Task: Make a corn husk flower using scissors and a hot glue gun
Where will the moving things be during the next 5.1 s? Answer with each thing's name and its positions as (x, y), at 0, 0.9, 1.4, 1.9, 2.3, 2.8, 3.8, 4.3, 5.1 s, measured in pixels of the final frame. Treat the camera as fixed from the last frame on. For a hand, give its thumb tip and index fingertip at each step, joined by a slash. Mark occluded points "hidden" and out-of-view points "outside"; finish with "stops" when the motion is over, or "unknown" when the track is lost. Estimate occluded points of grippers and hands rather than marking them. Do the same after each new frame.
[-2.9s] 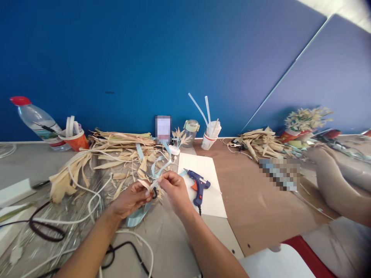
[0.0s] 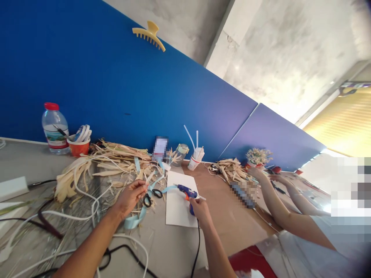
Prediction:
blue hot glue gun: (190, 195) (182, 183) (173, 191) stops
right hand: (189, 196)/(189, 205) (179, 188)/(172, 189) (168, 196)/(163, 198) (165, 196)/(164, 201) (164, 198)/(164, 204) (165, 197)/(164, 203) (164, 198)/(162, 201) (165, 197)/(163, 201) (167, 195)/(161, 195)

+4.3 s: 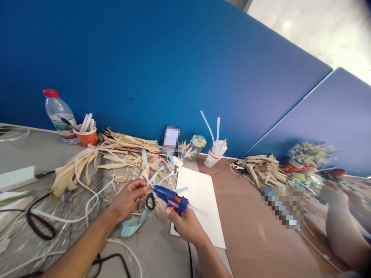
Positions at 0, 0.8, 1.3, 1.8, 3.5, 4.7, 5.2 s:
blue hot glue gun: (174, 201) (176, 200) (175, 199) (174, 200) (199, 200) stops
partly made corn husk flower: (149, 182) (149, 183) (149, 182) (148, 182) (151, 184) (153, 189) (153, 189)
left hand: (150, 187)/(147, 189) (150, 189)/(147, 190) (149, 188)/(146, 188) (149, 188)/(146, 189) (150, 189)/(149, 189) (154, 192)/(152, 194) (154, 191)/(155, 192)
right hand: (166, 207)/(164, 209) (169, 204)/(163, 201) (167, 206)/(163, 203) (167, 207)/(163, 206) (200, 209)/(201, 204) (155, 191)/(154, 191) (155, 190)/(156, 191)

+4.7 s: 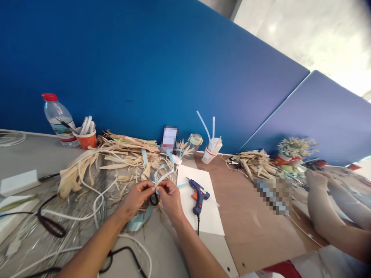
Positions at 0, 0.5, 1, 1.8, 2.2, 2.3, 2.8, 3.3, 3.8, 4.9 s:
partly made corn husk flower: (156, 185) (157, 185) (157, 184) (162, 186) (162, 185) (162, 185) (164, 189) (163, 188) (159, 187) (161, 189)
left hand: (158, 188)/(156, 190) (157, 188)/(158, 189) (157, 185)/(158, 189) (158, 190)/(160, 191) (160, 189)/(160, 192) (160, 189)/(161, 192) (162, 193)/(162, 197) (160, 192)/(159, 196) stops
right hand: (159, 188)/(157, 188) (158, 186)/(159, 187) (159, 186)/(162, 185) (169, 178)/(171, 187) (169, 181)/(168, 187) (166, 184)/(167, 189) (170, 181)/(172, 187) (169, 180)/(173, 186) (169, 181)/(169, 187) (169, 182)/(173, 189)

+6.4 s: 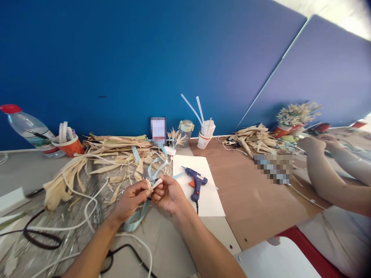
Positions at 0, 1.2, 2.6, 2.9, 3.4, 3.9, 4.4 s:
partly made corn husk flower: (152, 185) (140, 176) (127, 173) (125, 174) (128, 173) (130, 173) (131, 177)
left hand: (151, 190)/(149, 196) (144, 181)/(143, 181) (131, 176)/(134, 176) (129, 174)/(134, 172) (132, 174)/(137, 175) (135, 175)/(139, 175) (140, 178)/(139, 183)
right hand: (158, 175)/(163, 183) (160, 176)/(159, 179) (142, 187)/(143, 182) (149, 178)/(147, 179) (146, 178)/(146, 176) (144, 176)/(144, 180) (141, 181)/(144, 184)

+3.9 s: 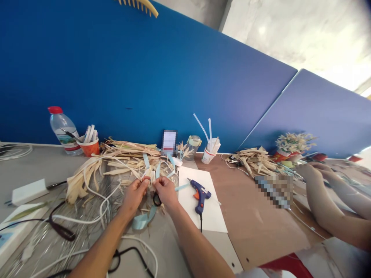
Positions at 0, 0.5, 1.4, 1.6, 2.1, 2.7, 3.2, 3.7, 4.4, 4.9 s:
partly made corn husk flower: (143, 178) (145, 181) (149, 181) (147, 182) (149, 181) (153, 184) stops
pale corn husk petal: (152, 177) (153, 181) (158, 183) (157, 184) (163, 181) (165, 179) stops
left hand: (149, 180)/(150, 180) (153, 183)/(151, 188) (159, 186)/(155, 190) (158, 186)/(154, 190) (155, 186)/(156, 190) (158, 189)/(156, 197) (159, 188)/(159, 197) stops
right hand: (155, 182)/(155, 185) (154, 185)/(156, 189) (159, 186)/(161, 189) (159, 186)/(161, 190) (165, 180)/(166, 183) (167, 180)/(168, 182) (166, 181)/(166, 183) (167, 180)/(168, 183) stops

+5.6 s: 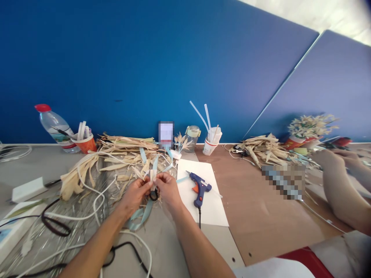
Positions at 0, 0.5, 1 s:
pale corn husk petal: (153, 177) (151, 179) (145, 179)
right hand: (154, 179)/(155, 180) (152, 181)/(153, 184) (162, 176)/(162, 180)

